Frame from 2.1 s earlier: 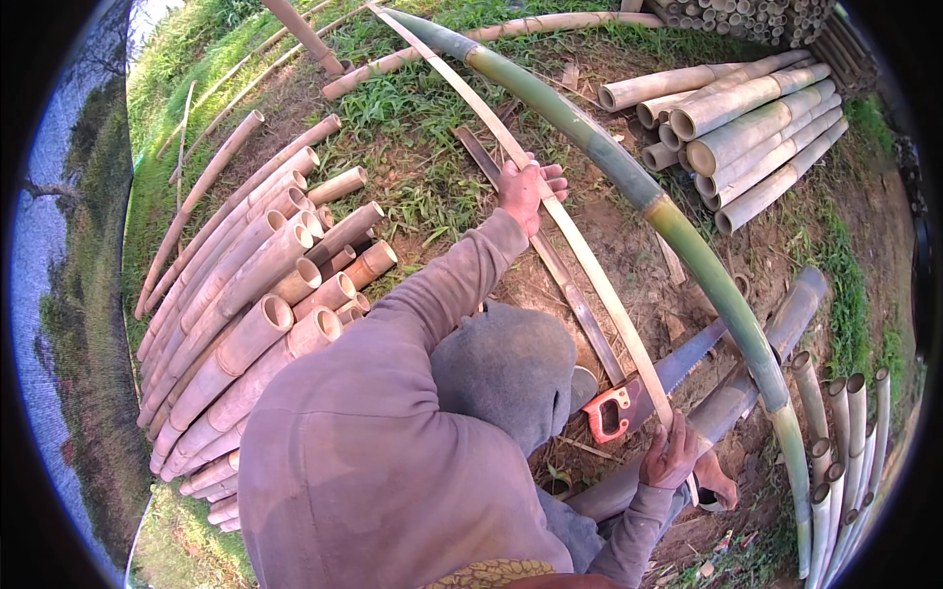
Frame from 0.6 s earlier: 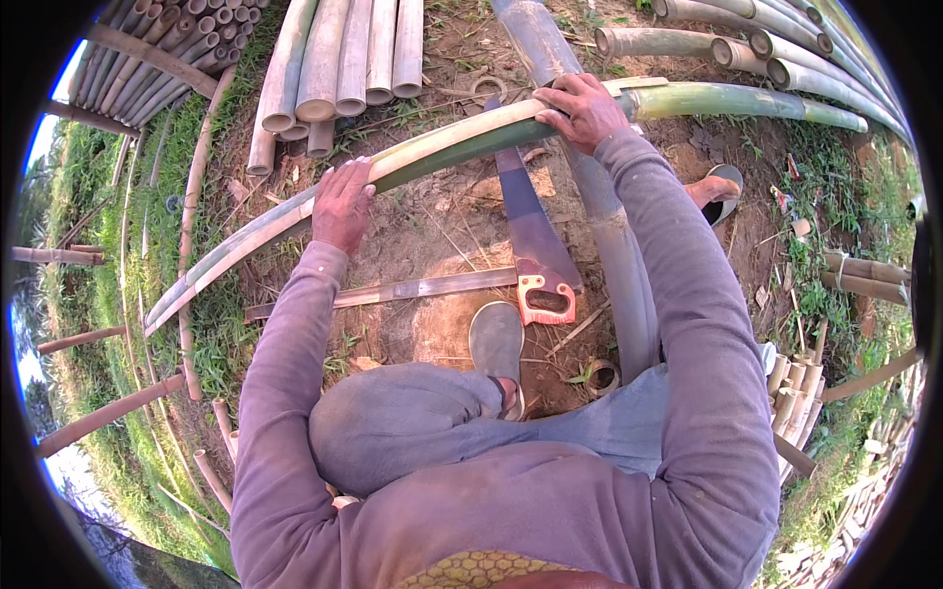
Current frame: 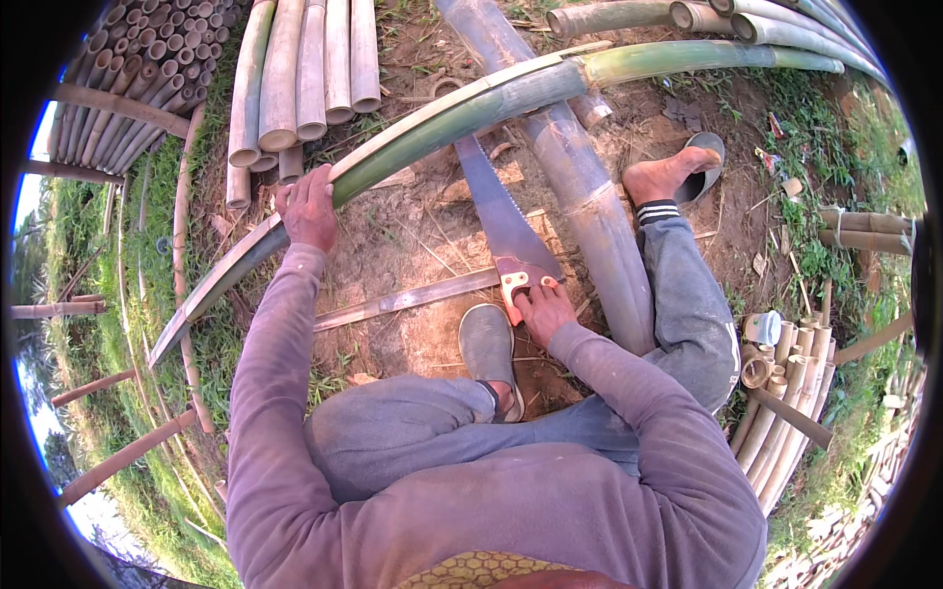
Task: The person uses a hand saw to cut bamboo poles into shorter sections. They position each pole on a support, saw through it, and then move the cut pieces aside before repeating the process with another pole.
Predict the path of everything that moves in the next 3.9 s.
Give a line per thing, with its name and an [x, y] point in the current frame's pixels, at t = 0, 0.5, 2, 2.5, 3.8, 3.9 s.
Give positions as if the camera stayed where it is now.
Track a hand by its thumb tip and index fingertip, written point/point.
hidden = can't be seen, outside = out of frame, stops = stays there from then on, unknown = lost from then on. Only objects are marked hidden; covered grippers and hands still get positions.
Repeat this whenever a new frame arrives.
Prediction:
long green bamboo pole: [442, 128] [446, 126] [441, 125] [439, 123] [447, 108] [448, 109]
long thin pale bamboo strip: [380, 140] [380, 138] [365, 145] [362, 144] [484, 337] [484, 337]
hand saw with orange handle: [511, 243] [623, 327] [710, 203] [703, 205] [655, 216] [654, 216]
left hand: [326, 186]/[324, 166] [349, 193]/[325, 165] [356, 190]/[327, 159] [355, 187]/[326, 156] [459, 133]/[451, 96] [461, 130]/[451, 96]
right hand: [530, 319]/[526, 301] [633, 386]/[649, 365] [779, 284]/[782, 248] [770, 283]/[769, 251] [692, 310]/[706, 280] [692, 309]/[706, 279]

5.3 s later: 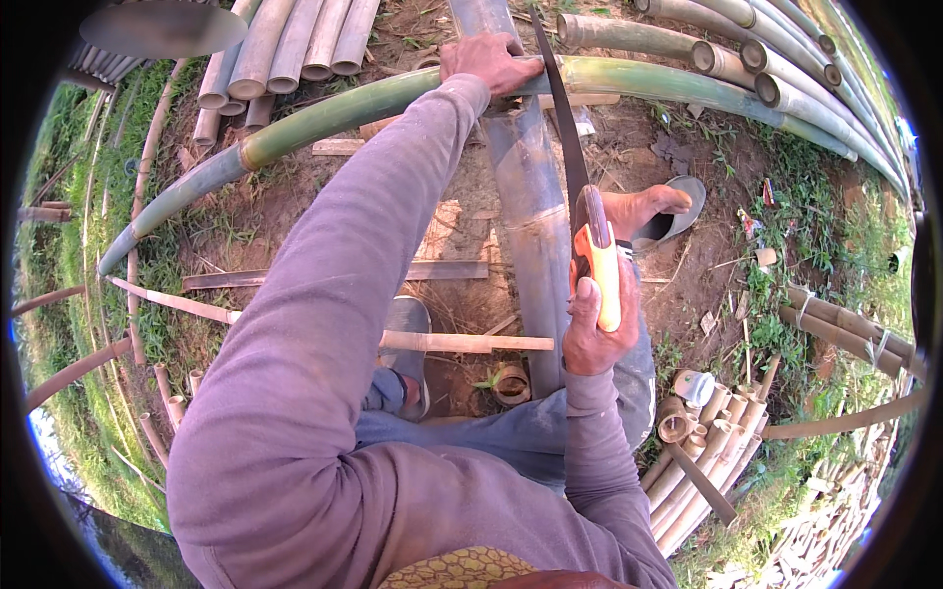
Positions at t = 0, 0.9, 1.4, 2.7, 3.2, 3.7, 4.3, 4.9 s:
hand saw with orange handle: [584, 191] [578, 153] [574, 155] [568, 126] [565, 81] [565, 76] [559, 72] [557, 61]
left hand: [541, 66]/[515, 56] [540, 66]/[512, 54] [541, 68]/[513, 54] [397, 115]/[390, 81] [399, 114]/[395, 79] [402, 116]/[398, 79] [399, 113]/[392, 80] [399, 113]/[391, 82]
right hand: [584, 282]/[618, 252] [584, 236]/[610, 211] [576, 239]/[605, 210] [586, 205]/[606, 181] [582, 143]/[597, 125] [584, 138]/[602, 119] [576, 137]/[595, 119] [581, 98]/[589, 89]

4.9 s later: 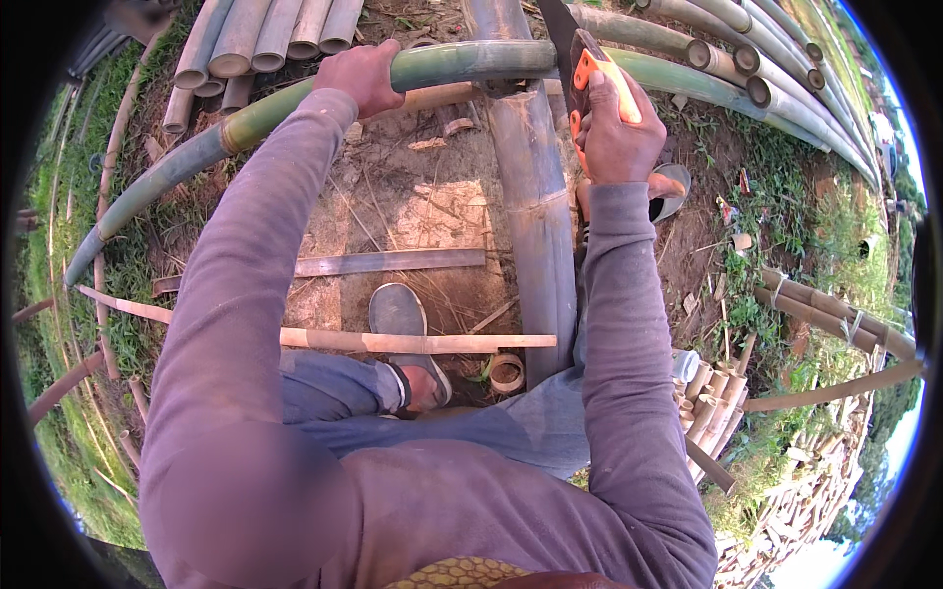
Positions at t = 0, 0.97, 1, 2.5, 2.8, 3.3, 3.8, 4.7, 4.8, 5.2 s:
hand saw with orange handle: [572, 49] [586, 210] [586, 179] [620, 186] [564, 35] [570, 48] [578, 111] [575, 118] [593, 209] [562, 53]
right hand: [595, 87]/[599, 78] [599, 288]/[617, 257] [602, 246]/[617, 219] [673, 280]/[671, 252] [599, 61]/[603, 66] [604, 90]/[607, 90] [619, 177]/[622, 165] [607, 179]/[611, 167] [619, 295]/[627, 271] [585, 87]/[596, 85]

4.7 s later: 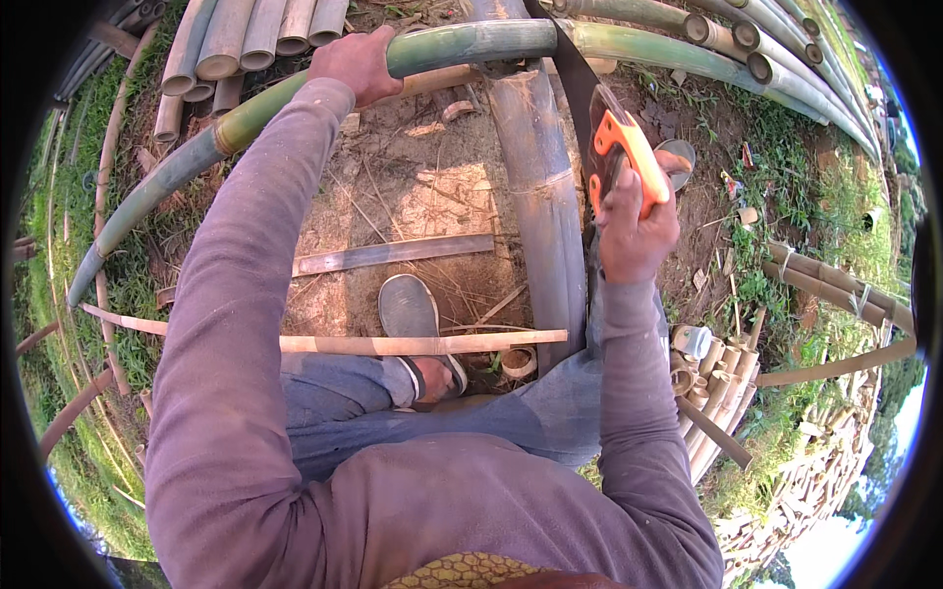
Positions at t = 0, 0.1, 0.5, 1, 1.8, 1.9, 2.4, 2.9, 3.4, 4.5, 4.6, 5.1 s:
long green bamboo pole: [408, 53] [408, 53] [412, 51] [420, 53] [402, 53] [404, 55] [399, 55] [397, 57] [396, 56] [383, 59] [372, 61] [286, 167]
hand saw with orange handle: [589, 103] [612, 197] [572, 38] [577, 30] [591, 134] [600, 175] [591, 145] [576, 98] [570, 53] [560, 41] [577, 90] [683, 240]
left hand: [394, 78]/[381, 45] [394, 82]/[381, 49] [398, 77]/[386, 44] [404, 78]/[391, 45] [394, 80]/[381, 48] [393, 80]/[382, 49] [390, 81]/[378, 46] [396, 81]/[381, 46] [399, 83]/[382, 47] [396, 83]/[379, 47] [391, 86]/[373, 50] [396, 166]/[386, 121]
right hand: [624, 165]/[627, 153] [639, 282]/[646, 257] [598, 72]/[608, 70] [601, 69]/[604, 67] [618, 199]/[621, 182] [625, 238]/[628, 216] [618, 218]/[622, 197] [602, 161]/[611, 145] [592, 108]/[603, 98] [586, 79]/[596, 76] [604, 155]/[616, 142] [642, 278]/[675, 255]

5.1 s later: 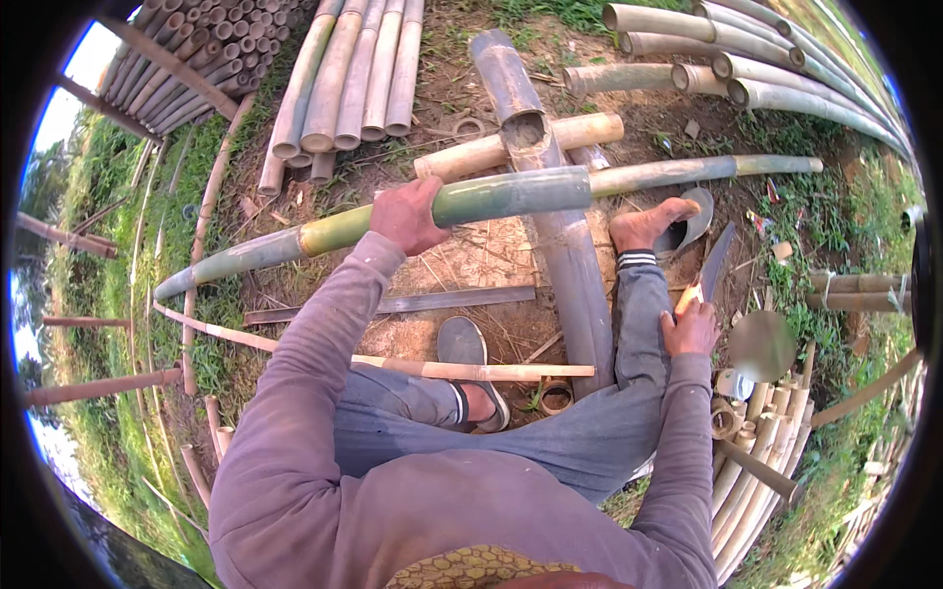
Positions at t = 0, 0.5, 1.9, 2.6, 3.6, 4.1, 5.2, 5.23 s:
long green bamboo pole: [368, 222] [342, 328] [462, 159] [383, 58] [390, 73] stops
green-gray bamboo section with pale tip: [707, 168] [707, 168] [707, 168] [707, 168] [710, 168] [698, 170] [527, 154] [507, 158]
left hand: [449, 224]/[439, 191] [301, 285]/[273, 299] [459, 121]/[437, 131] [375, 122]/[368, 140] [580, 195]/[582, 178] [570, 175]/[569, 165] [277, 256]/[278, 210] [262, 265]/[262, 222]
right hand: [667, 313]/[696, 287] [581, 370]/[596, 320] [481, 332]/[504, 301] [460, 281]/[473, 255] [476, 361]/[485, 338] [468, 371]/[477, 349] [525, 382]/[532, 358] [527, 385]/[534, 360]

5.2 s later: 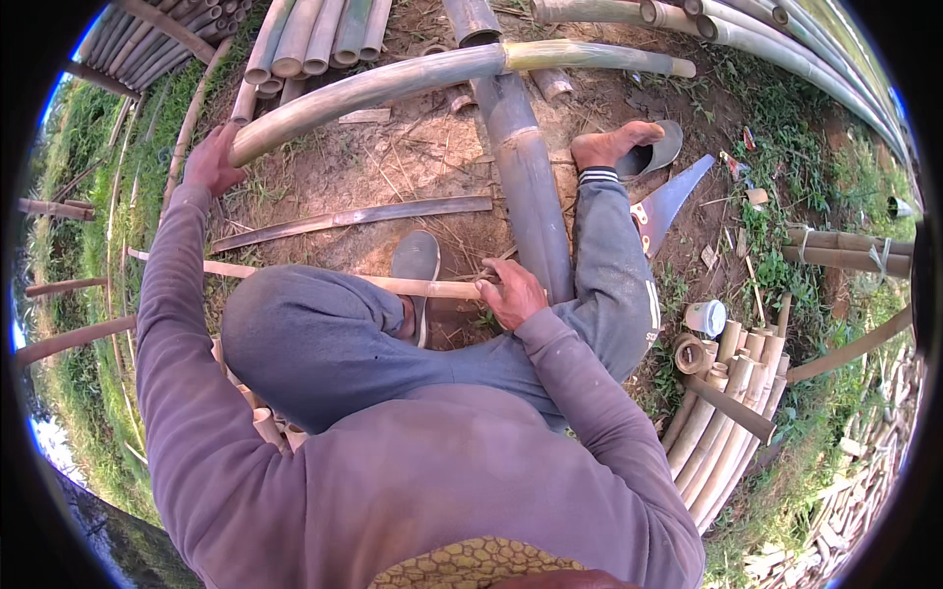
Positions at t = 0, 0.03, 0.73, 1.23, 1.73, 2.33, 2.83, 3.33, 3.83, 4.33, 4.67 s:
hand saw with orange handle: [666, 203] [666, 203] [666, 203] [666, 203] [666, 203] [666, 203] [666, 203] [665, 185] [673, 209] [676, 213] [531, 119]
shorter flat bamboo slat: [346, 218] [346, 218] [346, 218] [344, 226] [326, 200] [307, 146] [322, 127] [357, 105] stops
green-gray bamboo section with pale tip: [479, 60] [460, 64] [393, 141] [392, 108] [375, 88] [375, 88] [385, 87] [442, 73] [454, 64] stops
left hand: [238, 169]/[242, 126] [224, 180]/[226, 139] [299, 163]/[270, 162] [344, 148]/[335, 119] [375, 201]/[365, 178] [353, 140]/[343, 120] [355, 111]/[350, 90] stops
right hand: [477, 286]/[485, 262] [479, 289]/[486, 263] [465, 226]/[462, 198] [465, 218]/[462, 205] [475, 170]/[462, 153] [427, 101]/[419, 80] [428, 73]/[424, 52] [633, 208]/[646, 207] [627, 239]/[634, 237] [645, 271]/[652, 265] [543, 196]/[553, 189]

